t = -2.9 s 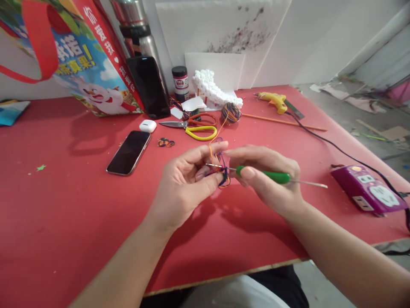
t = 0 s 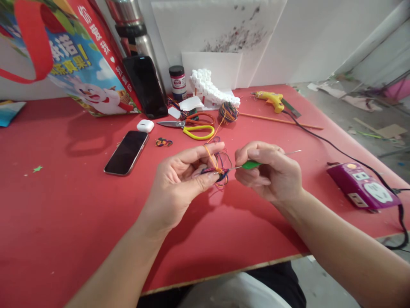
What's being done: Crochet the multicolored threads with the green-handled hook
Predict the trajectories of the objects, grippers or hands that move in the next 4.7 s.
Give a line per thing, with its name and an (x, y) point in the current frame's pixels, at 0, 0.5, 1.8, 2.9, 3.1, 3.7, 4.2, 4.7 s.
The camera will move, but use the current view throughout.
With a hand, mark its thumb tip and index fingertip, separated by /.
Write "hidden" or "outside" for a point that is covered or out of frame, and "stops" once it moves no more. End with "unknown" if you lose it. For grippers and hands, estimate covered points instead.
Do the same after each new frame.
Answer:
green-handled crochet hook: (258, 163) (255, 164) (277, 166) (286, 176) (285, 181) (262, 212) (259, 212) (244, 194)
multicolored crochet piece with working threads: (219, 175) (219, 174) (220, 184) (219, 181) (218, 181) (213, 174) (215, 172) (209, 166)
left hand: (230, 173)/(227, 145) (229, 172)/(225, 143) (230, 184)/(235, 153) (227, 180)/(231, 152) (227, 179)/(230, 152) (217, 175)/(221, 148) (225, 170)/(219, 146) (217, 163)/(211, 140)
right hand: (244, 153)/(240, 162) (244, 154)/(239, 164) (259, 170)/(242, 177) (240, 180)/(239, 191) (235, 182)/(232, 195) (220, 189)/(225, 193) (217, 187)/(215, 182) (218, 183)/(215, 174)

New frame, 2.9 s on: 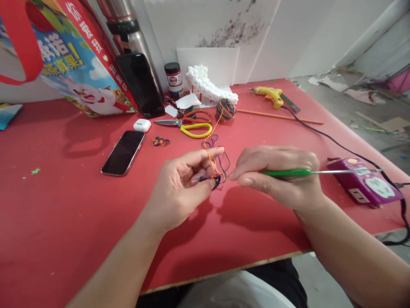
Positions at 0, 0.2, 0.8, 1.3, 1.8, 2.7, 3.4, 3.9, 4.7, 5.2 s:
green-handled crochet hook: (282, 174) (281, 179) (259, 211) (256, 211) (241, 193) (239, 190) (228, 191) (239, 190) (267, 168) (269, 162)
multicolored crochet piece with working threads: (215, 180) (214, 180) (209, 173) (211, 171) (205, 165) (210, 163) (209, 162) (209, 161) (210, 168) (212, 177)
left hand: (223, 179)/(227, 150) (223, 178)/(226, 150) (214, 174)/(218, 146) (221, 169)/(215, 144) (213, 162)/(206, 138) (213, 156)/(205, 138) (211, 156)/(208, 138) (206, 155)/(214, 133) (209, 166)/(224, 142) (213, 173)/(227, 147)
right hand: (234, 180)/(234, 190) (230, 182)/(228, 194) (216, 189)/(222, 192) (213, 187)/(212, 181) (214, 182)/(211, 173) (214, 182)/(211, 169) (211, 177)/(206, 164) (217, 177)/(209, 169) (233, 162)/(233, 173) (240, 159)/(247, 167)

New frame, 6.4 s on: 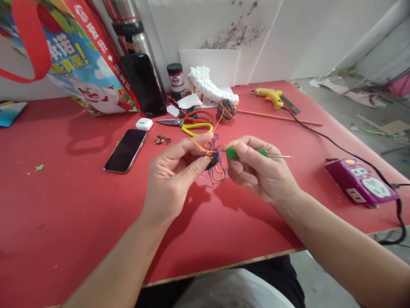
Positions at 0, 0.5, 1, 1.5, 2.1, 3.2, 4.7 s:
green-handled crochet hook: (247, 154) (246, 161) (242, 163) (248, 161) (238, 173) (243, 160) (247, 177)
left hand: (215, 156)/(210, 136) (220, 160)/(213, 141) (221, 159)/(210, 140) (225, 159)/(212, 137) (221, 156)/(209, 138) (223, 158)/(210, 134) (225, 163)/(210, 131)
right hand: (235, 144)/(230, 153) (237, 155)/(232, 159) (233, 157)/(228, 162) (236, 152)/(230, 154) (227, 168)/(221, 166) (236, 148)/(227, 154) (226, 183)/(223, 168)

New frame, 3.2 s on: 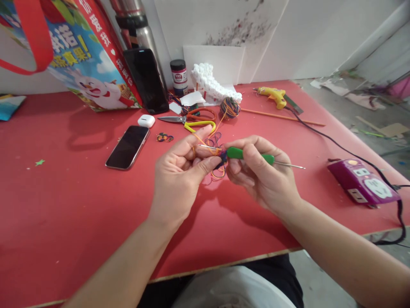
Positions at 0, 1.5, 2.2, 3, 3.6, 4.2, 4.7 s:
green-handled crochet hook: (250, 157) (254, 174) (271, 169) (287, 162) (275, 155) (250, 159) (252, 161)
multicolored crochet piece with working threads: (220, 159) (217, 164) (214, 160) (217, 167) (220, 167) (219, 159) (220, 160)
left hand: (229, 155)/(216, 130) (232, 160)/(216, 127) (227, 154)/(216, 129) (229, 160)/(225, 134) (235, 161)/(229, 133) (233, 157)/(221, 130) (230, 157)/(214, 128)
right hand: (243, 144)/(234, 151) (233, 180)/(230, 165) (245, 171)/(239, 159) (258, 164)/(253, 159) (271, 148)/(259, 157) (244, 150)/(236, 154) (243, 152)/(225, 148)

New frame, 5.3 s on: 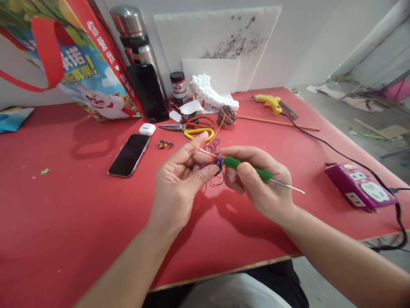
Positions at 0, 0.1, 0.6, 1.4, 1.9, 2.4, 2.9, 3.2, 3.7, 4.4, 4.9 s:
green-handled crochet hook: (247, 169) (245, 168) (242, 168) (240, 178) (238, 179) (238, 182) (233, 180) (234, 178) (246, 165) (258, 165) (256, 187)
multicolored crochet piece with working threads: (217, 164) (216, 163) (211, 162) (211, 162) (212, 162) (211, 167) (210, 169) (211, 166) (210, 173) (217, 182) (218, 184)
left hand: (226, 163)/(213, 137) (225, 162)/(213, 137) (225, 162)/(210, 137) (218, 160)/(203, 131) (214, 156)/(201, 132) (215, 161)/(203, 131) (217, 160)/(206, 135) (220, 161)/(210, 139) (217, 164)/(216, 138) (223, 176)/(232, 145) (226, 177)/(232, 144)
right hand: (238, 161)/(223, 155) (236, 163)/(222, 156) (236, 161)/(222, 156) (230, 172)/(216, 163) (229, 175)/(216, 163) (226, 177)/(213, 167) (219, 177)/(208, 166) (220, 177)/(211, 160) (241, 160)/(229, 161) (245, 162)/(238, 167) (228, 187)/(216, 186)

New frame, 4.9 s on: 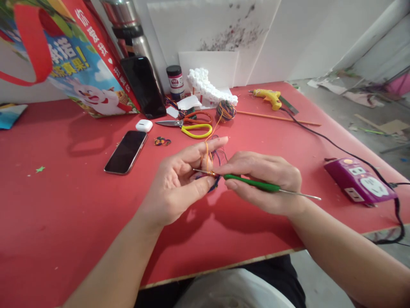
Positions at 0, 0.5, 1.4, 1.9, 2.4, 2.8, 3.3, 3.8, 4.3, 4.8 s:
green-handled crochet hook: (252, 183) (256, 171) (271, 165) (269, 171) (267, 172) (268, 172) (255, 192) (233, 198) (236, 200) (239, 199)
multicolored crochet piece with working threads: (214, 181) (215, 175) (216, 182) (213, 173) (210, 171) (212, 174) (210, 171) (207, 170) (208, 171) (209, 167)
left hand: (222, 173)/(228, 139) (219, 170)/(225, 135) (219, 183)/(236, 143) (216, 174)/(223, 140) (212, 167)/(216, 137) (216, 169)/(220, 140) (216, 169)/(213, 138) (211, 164)/(207, 138) (212, 165)/(212, 142) (211, 164)/(217, 134)
right hand: (224, 184)/(211, 183) (232, 172)/(222, 169) (245, 172)/(241, 172) (235, 170)/(232, 178) (233, 170)/(229, 178) (234, 171)/(231, 178) (228, 180)/(220, 184) (216, 181)/(206, 178) (217, 184)/(206, 181) (220, 181)/(211, 177)

